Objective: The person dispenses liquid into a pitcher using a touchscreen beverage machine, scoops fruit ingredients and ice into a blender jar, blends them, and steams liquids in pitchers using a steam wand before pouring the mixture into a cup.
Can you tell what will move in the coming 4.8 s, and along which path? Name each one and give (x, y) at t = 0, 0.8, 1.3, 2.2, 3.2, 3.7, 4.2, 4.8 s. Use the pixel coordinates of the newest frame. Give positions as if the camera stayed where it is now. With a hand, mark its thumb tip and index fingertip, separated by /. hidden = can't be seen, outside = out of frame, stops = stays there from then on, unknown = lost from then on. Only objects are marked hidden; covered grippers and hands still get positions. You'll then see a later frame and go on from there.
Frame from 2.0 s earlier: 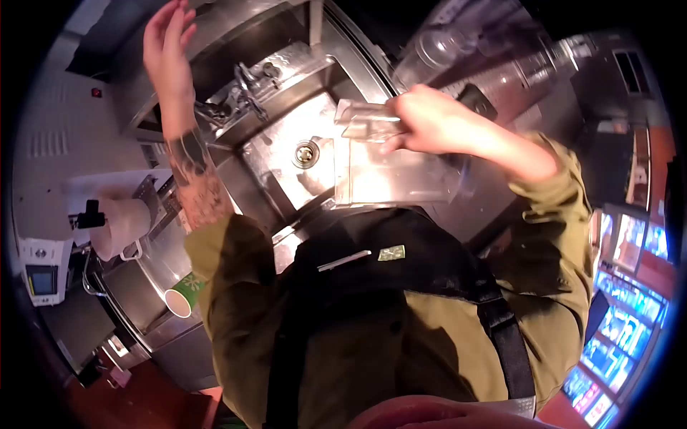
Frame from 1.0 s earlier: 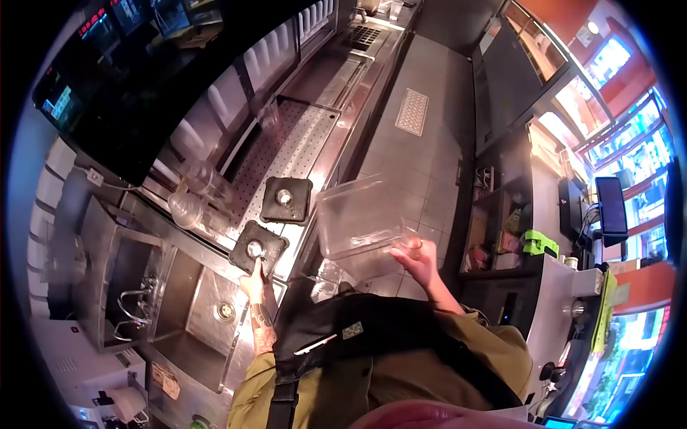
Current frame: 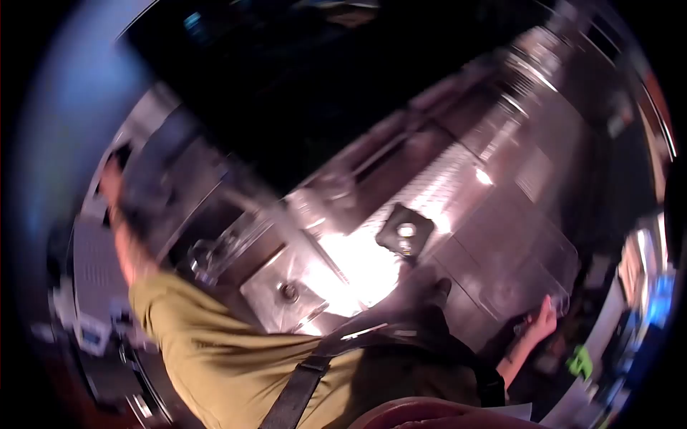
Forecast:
clear square blender jar: (526, 270) (596, 166) (554, 59) (527, 50) stops
left hand: (120, 164)/(112, 157) (530, 173)/(525, 182) (552, 76)/(550, 79) (522, 66)/(525, 74) (526, 64)/(529, 72) stops
right hand: (548, 297)/(540, 311) (586, 175)/(587, 177) (552, 80)/(553, 77) (567, 31)/(568, 24) (565, 31)/(566, 30) (555, 49)/(559, 53) (551, 108)/(547, 107) (554, 93)/(553, 96)

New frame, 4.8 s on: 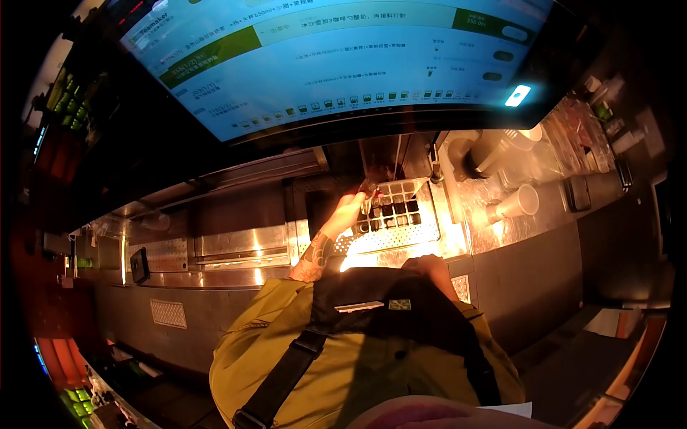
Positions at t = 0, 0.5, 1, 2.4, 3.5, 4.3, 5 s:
clear square blender jar: (392, 159) (392, 158) (393, 159) (379, 174) (459, 247) (618, 169) (622, 158)
clear plastic ingredient tub lid: hidden hidden hidden hidden hidden (603, 162) (623, 173)
left hand: (363, 192)/(364, 207) (362, 193)/(365, 206) (359, 194)/(368, 200) (233, 293)/(238, 293) (406, 237)/(408, 244) (622, 176)/(618, 177) (630, 170)/(628, 172)
right hand: (405, 271)/(405, 271) (407, 271)/(409, 270) (408, 271)/(411, 267) (255, 334)/(255, 331) (520, 348)/(519, 350) (609, 176)/(609, 179) (612, 183)/(613, 185)

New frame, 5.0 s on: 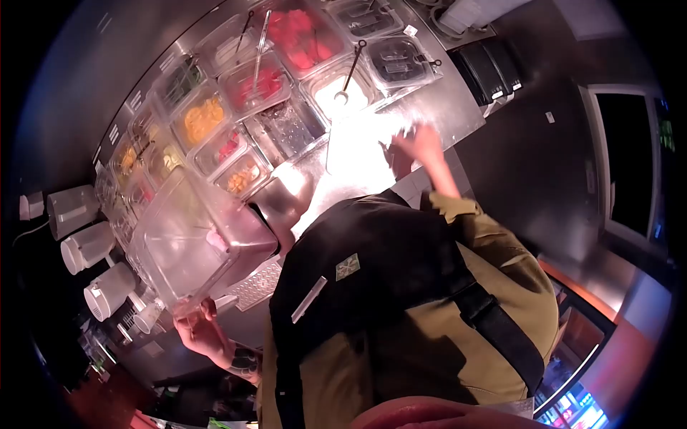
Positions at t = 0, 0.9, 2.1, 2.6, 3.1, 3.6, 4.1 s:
clear square blender jar: (200, 236) (243, 163) (282, 126) (265, 133) (288, 130) (280, 139) (271, 142)
long-handled metal spoon: (350, 75) (354, 103) (365, 65) (356, 97) (337, 116) (337, 106) (356, 101)
clear plastic ingredient tub lid: (395, 129) (419, 140) stops
left hand: (180, 316)/(189, 307) (210, 243)/(221, 236) (251, 191)/(262, 184) (240, 199)/(251, 195) (259, 195)/(268, 190) (254, 203)/(263, 201) (249, 207)/(259, 203)
right hand: (393, 138)/(414, 129) (382, 96)/(378, 99) (422, 73)/(411, 73) (386, 89)/(381, 90) (396, 110)/(385, 108) (406, 96)/(396, 95) (376, 87)/(374, 91)

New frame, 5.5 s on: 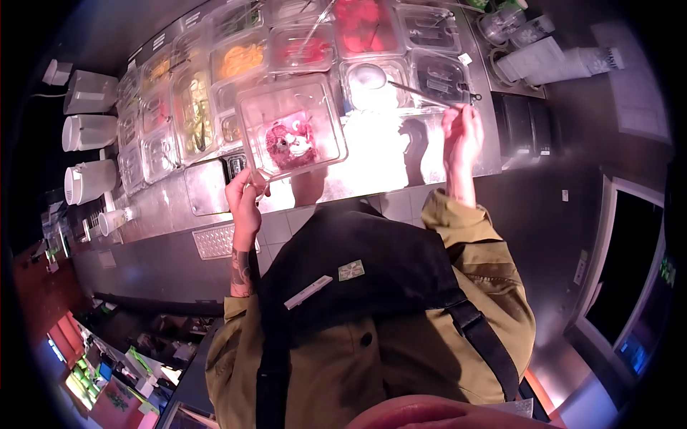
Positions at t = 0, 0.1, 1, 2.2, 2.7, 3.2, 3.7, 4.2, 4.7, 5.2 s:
clear square blender jar: (291, 129) (286, 137) (220, 243) (126, 316) (98, 304) (64, 279) (59, 253) stops
clear plastic ingredient tub lid: (435, 156) (435, 156) (345, 95) hidden hidden hidden hidden hidden hidden hidden
stainless steel sliding ice bin lid: hidden hidden hidden (67, 260) (73, 238) (83, 232) (87, 225) (92, 217) (98, 209) (98, 209)
metal ice scoop: hidden hidden hidden hidden hidden (84, 231) (90, 227) (90, 212) (75, 217) (51, 249)
left hand: (254, 184)/(264, 182) (252, 194)/(263, 188) (205, 300)/(215, 290) (135, 334)/(136, 332) (102, 318)/(103, 317) (68, 294)/(69, 291) (63, 266)/(63, 263) (64, 264)/(65, 261) (64, 261)/(64, 259) (64, 258)/(65, 256)
right hand: (468, 108)/(458, 104) (453, 93)/(448, 92) (360, 97)/(360, 91) (112, 272)/(113, 271) (83, 236)/(86, 237) (80, 222)/(82, 218) (90, 227)/(91, 225) (91, 212)/(92, 209) (76, 219)/(76, 216) (49, 247)/(49, 244)

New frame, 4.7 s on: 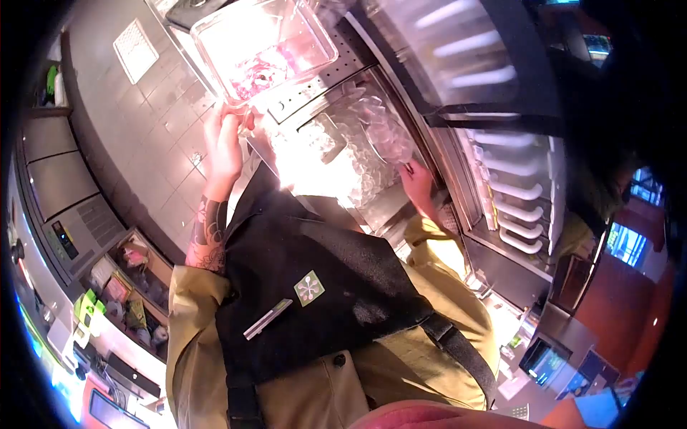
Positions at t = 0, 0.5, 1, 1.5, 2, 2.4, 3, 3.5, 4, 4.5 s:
clear square blender jar: (264, 51) (264, 57) (253, 44) (255, 77) (263, 74) (262, 75) (267, 39) (272, 58) (289, 63) (275, 58)
metal ice scoop: (386, 134) (381, 78) (383, 152) (364, 131) (424, 135) (421, 118) (361, 137) (370, 144) (410, 208) (415, 206)
left hand: (235, 115)/(248, 110) (265, 129)/(272, 124) (238, 113)/(251, 107) (236, 153)/(241, 132) (274, 160)/(277, 141) (271, 168)/(276, 140) (240, 118)/(250, 106) (211, 116)/(225, 114) (240, 86)/(254, 85) (214, 66)/(226, 66)
right hand: (399, 166)/(403, 161) (439, 128)/(438, 108) (392, 163)/(399, 159) (372, 148)/(378, 145) (453, 173)/(452, 159) (473, 164)/(470, 147) (368, 151)/(376, 149) (369, 167)/(375, 165) (407, 237)/(411, 231) (414, 238)/(418, 229)

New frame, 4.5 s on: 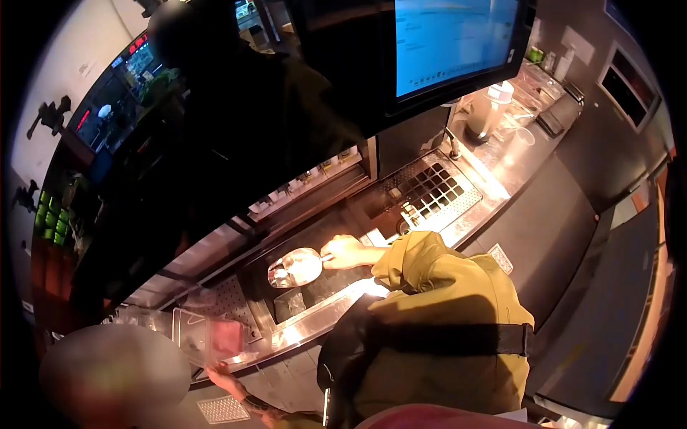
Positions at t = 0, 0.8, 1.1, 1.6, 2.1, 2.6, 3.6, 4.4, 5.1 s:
clear square blender jar: (210, 337) (213, 342) (208, 350) (206, 347) (209, 346) (209, 343) (214, 351) (203, 401) outside
metal ice scoop: (296, 268) (264, 284) (246, 295) (211, 308) (210, 312) (206, 311) (216, 313) (289, 309) hidden
left hand: (206, 365)/(210, 360) (218, 368)/(220, 361) (212, 379)/(217, 374) (208, 373)/(214, 366) (215, 375)/(218, 368) (209, 372)/(217, 372) (238, 373)/(240, 368) outside outside
right hand: (327, 266)/(326, 258) (292, 273)/(290, 268) (269, 279)/(269, 275) (226, 296)/(231, 288) (226, 302)/(228, 293) (226, 296)/(227, 289) (216, 296)/(214, 293) (296, 307)/(301, 301) (186, 353)/(192, 343)

